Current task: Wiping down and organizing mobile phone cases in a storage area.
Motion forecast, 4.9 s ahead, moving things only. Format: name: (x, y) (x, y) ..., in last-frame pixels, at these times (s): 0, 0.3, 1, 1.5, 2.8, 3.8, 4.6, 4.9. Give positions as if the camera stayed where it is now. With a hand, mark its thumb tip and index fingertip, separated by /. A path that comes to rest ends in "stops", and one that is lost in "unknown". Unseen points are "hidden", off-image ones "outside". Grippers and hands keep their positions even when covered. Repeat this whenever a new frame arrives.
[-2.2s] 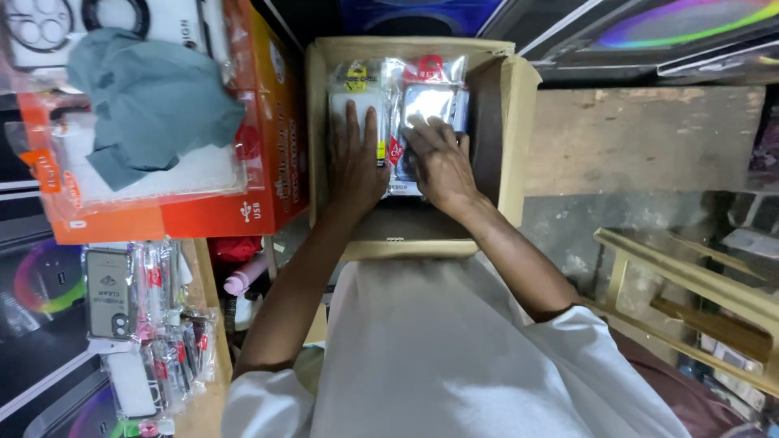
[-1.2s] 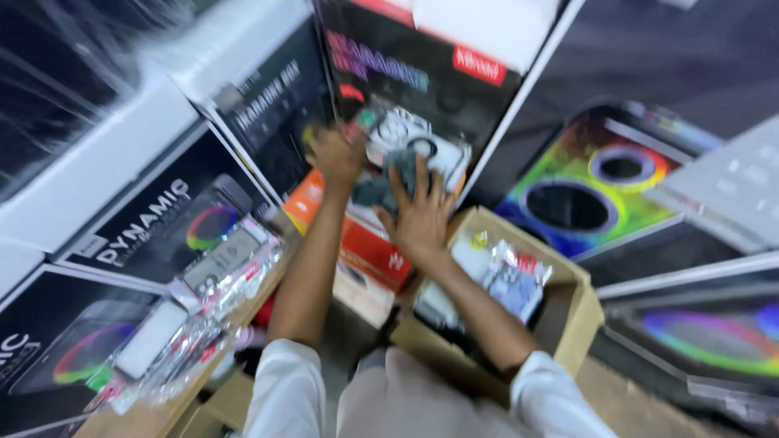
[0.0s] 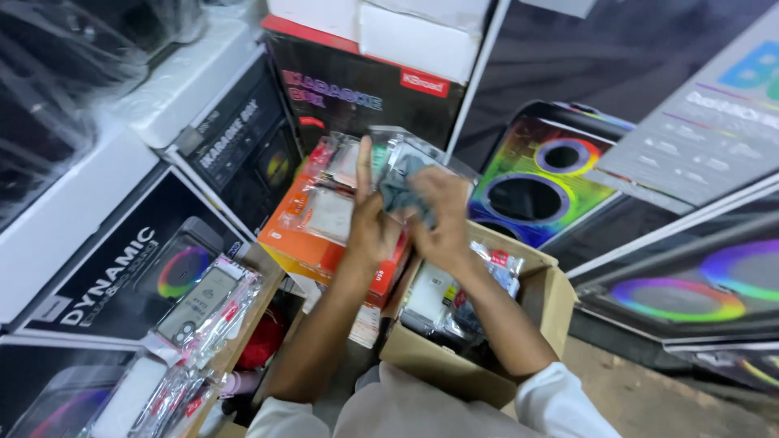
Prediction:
grey-blue cleaning cloth: (404, 190) (472, 162) (420, 223) (482, 198) (480, 247) (466, 236) (533, 220) (547, 247)
bagged phone case with black ring and green tag: (414, 168) (433, 189) (463, 222) (440, 214) (462, 226) (483, 224) (475, 235) (459, 198)
left hand: (396, 191)/(362, 142) (368, 196)/(376, 149) (384, 203)/(413, 200) (400, 201)/(419, 191) (474, 227)/(454, 180) (413, 206)/(456, 209) (449, 210)/(455, 197) (414, 170)/(428, 162)
right hand: (404, 207)/(408, 183) (462, 175)/(474, 145) (407, 234)/(404, 233) (468, 193)/(470, 188) (462, 251)/(472, 229) (448, 249)/(449, 231) (511, 228)/(511, 212) (536, 254)/(532, 240)

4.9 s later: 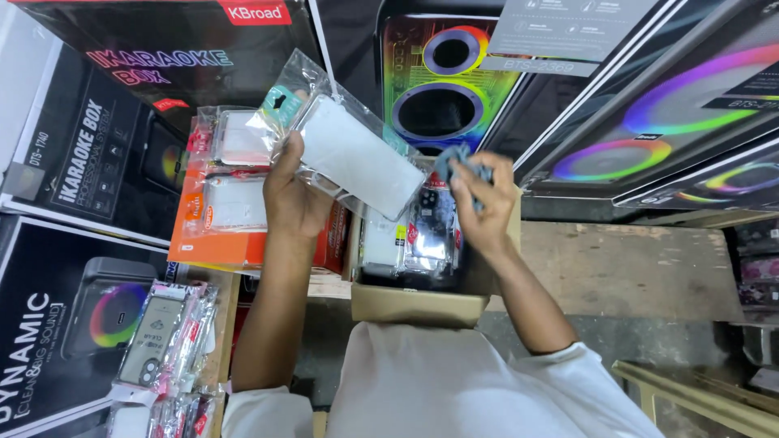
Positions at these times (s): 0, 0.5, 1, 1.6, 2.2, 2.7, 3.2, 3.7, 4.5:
grey-blue cleaning cloth: (460, 168) (434, 190) (386, 186) (432, 159) (455, 141) (411, 175) (408, 154) (405, 176) (375, 152)
bagged phone case with black ring and green tag: (349, 150) (353, 154) (389, 159) (413, 213) (408, 205) (400, 207) (402, 210) (402, 202) (409, 225)
left hand: (289, 136)/(304, 120) (287, 135)/(304, 126) (340, 158)/(356, 148) (376, 180)/(352, 139) (386, 199)/(376, 172) (389, 201)/(385, 198) (370, 200)/(401, 188) (361, 196)/(382, 179) (355, 197)/(375, 179)
right hand: (457, 177)/(450, 163) (423, 199)/(414, 189) (381, 196)/(379, 197) (414, 173)/(407, 159) (450, 149)/(447, 140) (390, 182)/(387, 158) (408, 161)/(407, 128) (380, 176)/(372, 181) (373, 155)/(369, 143)

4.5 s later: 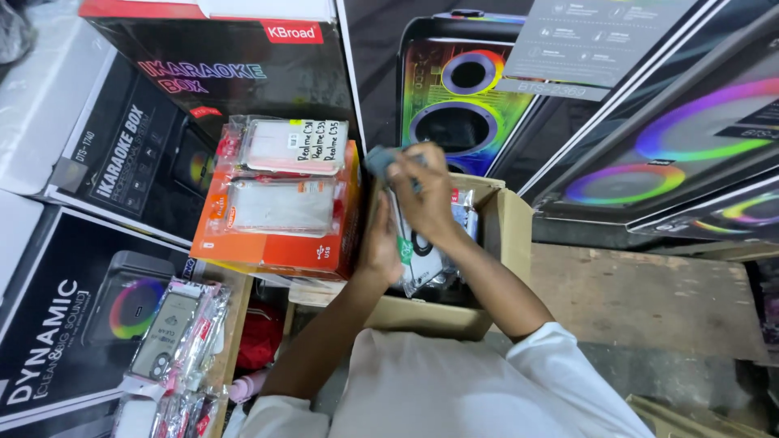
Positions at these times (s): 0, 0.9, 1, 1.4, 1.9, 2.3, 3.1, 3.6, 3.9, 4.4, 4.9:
grey-blue cleaning cloth: (391, 164) (384, 216) (381, 249) (362, 256) (229, 202) (262, 185) (262, 185) (305, 212) (298, 207) (395, 177) (354, 168)
bagged phone case with black ring and green tag: (419, 237) (397, 183) (385, 181) (343, 195) (164, 271) (201, 203) (400, 229) (369, 265) stops
bagged clear phone case with handwritten Realme label: (292, 146) (292, 146) (292, 146) (292, 146) (292, 146) (292, 146) (292, 146) (292, 146) (311, 137) (302, 159) (330, 175)
left hand: (369, 207)/(389, 191) (368, 175)/(355, 146) (343, 172)/(363, 164) (304, 181)/(332, 167) (93, 277)/(126, 256) (193, 220)/(161, 197) (403, 236)/(387, 206) (282, 139)/(284, 105) (315, 165)/(321, 112) (239, 131)/(296, 114) (271, 172)/(310, 152)
right hand: (390, 167)/(387, 155) (387, 222)/(386, 218) (383, 254)/(380, 245) (359, 249)/(363, 246) (211, 200)/(215, 187) (234, 204)/(239, 149) (409, 249)/(424, 214) (321, 220)/(297, 208) (285, 224)/(272, 213) (371, 180)/(385, 128) (334, 178)/(331, 141)

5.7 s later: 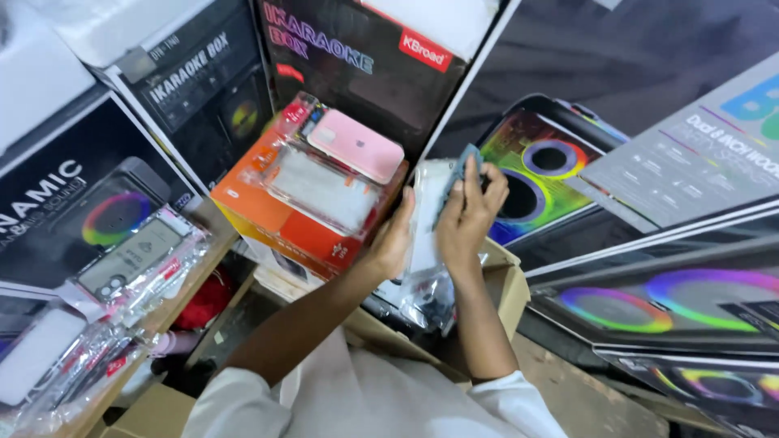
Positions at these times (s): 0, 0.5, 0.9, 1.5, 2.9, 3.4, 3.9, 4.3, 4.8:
grey-blue cleaning cloth: (469, 174) (435, 178) (458, 171) (428, 196) (464, 201) (431, 209) (449, 237) (483, 225) (471, 202)
bagged clear phone case with handwritten Realme label: (432, 219) (435, 223) (428, 224) (433, 187) (415, 170) (446, 197) (443, 209) (449, 223) (444, 247)
left hand: (417, 175)/(422, 171) (409, 190)/(419, 183) (408, 192)/(411, 184) (401, 154)/(436, 171) (380, 132)/(429, 135) (401, 158)/(433, 174) (436, 184)/(447, 178) (454, 202)/(456, 194) (432, 203)/(447, 208)
right hand: (457, 184)/(467, 155) (429, 198)/(431, 169) (448, 189)/(452, 160) (415, 209)/(414, 188) (454, 209)/(456, 189) (420, 224)/(425, 196) (418, 238)/(446, 204) (464, 239)/(479, 218) (457, 210)/(468, 187)

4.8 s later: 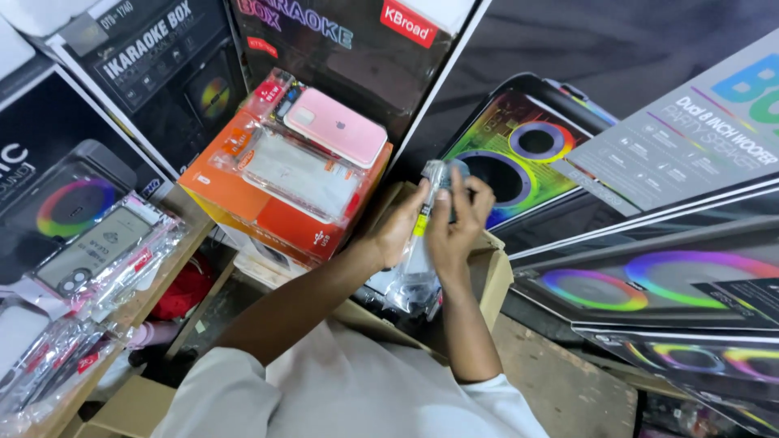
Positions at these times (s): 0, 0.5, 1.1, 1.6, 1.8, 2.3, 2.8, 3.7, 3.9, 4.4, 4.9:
grey-blue cleaning cloth: (454, 183) (452, 176) (439, 196) (418, 243) (423, 254) (482, 223) (498, 178) (437, 206) (422, 212) (442, 214) (467, 221)
bagged clear phone case with handwritten Realme label: (426, 229) (422, 232) (418, 217) (389, 157) (373, 148) (411, 240) (415, 261) stops
left hand: (415, 183)/(429, 189) (424, 183)/(433, 186) (414, 144)/(453, 164) (365, 119)/(399, 118) (347, 133)/(363, 126) (278, 186)/(398, 158) (422, 230)/(441, 222) (393, 206)/(408, 211) (397, 202)/(419, 207) (426, 243)/(437, 215) (418, 239)/(428, 219)
right hand: (440, 191)/(451, 167) (445, 170)/(446, 158) (429, 203)/(429, 184) (407, 243)/(411, 236) (442, 224)/(435, 197) (478, 210)/(478, 197) (486, 181)/(518, 144) (431, 210)/(434, 189) (409, 220)/(410, 201) (432, 222)/(434, 199) (456, 218)/(455, 202)

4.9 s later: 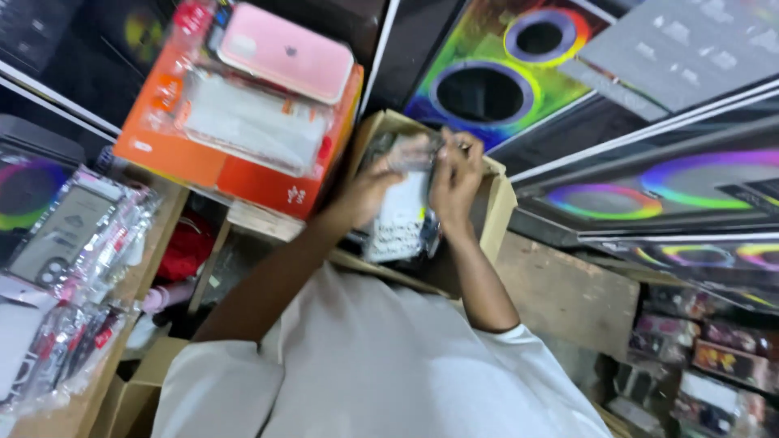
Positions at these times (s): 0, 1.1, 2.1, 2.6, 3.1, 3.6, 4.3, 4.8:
grey-blue cleaning cloth: (455, 152) (233, 7) (213, 61) (250, 76) (310, 64) (272, 105) (326, 107) (338, 140)
bagged clear phone case with handwritten Realme label: (402, 207) (283, 229) stops
pink phone case with Apple logo: (285, 52) (208, 2) (204, 63) (231, 129) (259, 125) (231, 73) (239, 57) (238, 67)
left hand: (403, 176)/(413, 153) outside (146, 35)/outside (145, 20)/(264, 8) (232, 48)/(291, 42) outside (94, 3)/outside (206, 8)/(160, 3)
right hand: (443, 150)/(442, 130) (227, 44)/outside (197, 82)/(190, 55) (244, 82)/(237, 59) (298, 42)/(290, 35) (248, 116)/(256, 81) (314, 83)/(368, 57) (323, 135)/(363, 92)

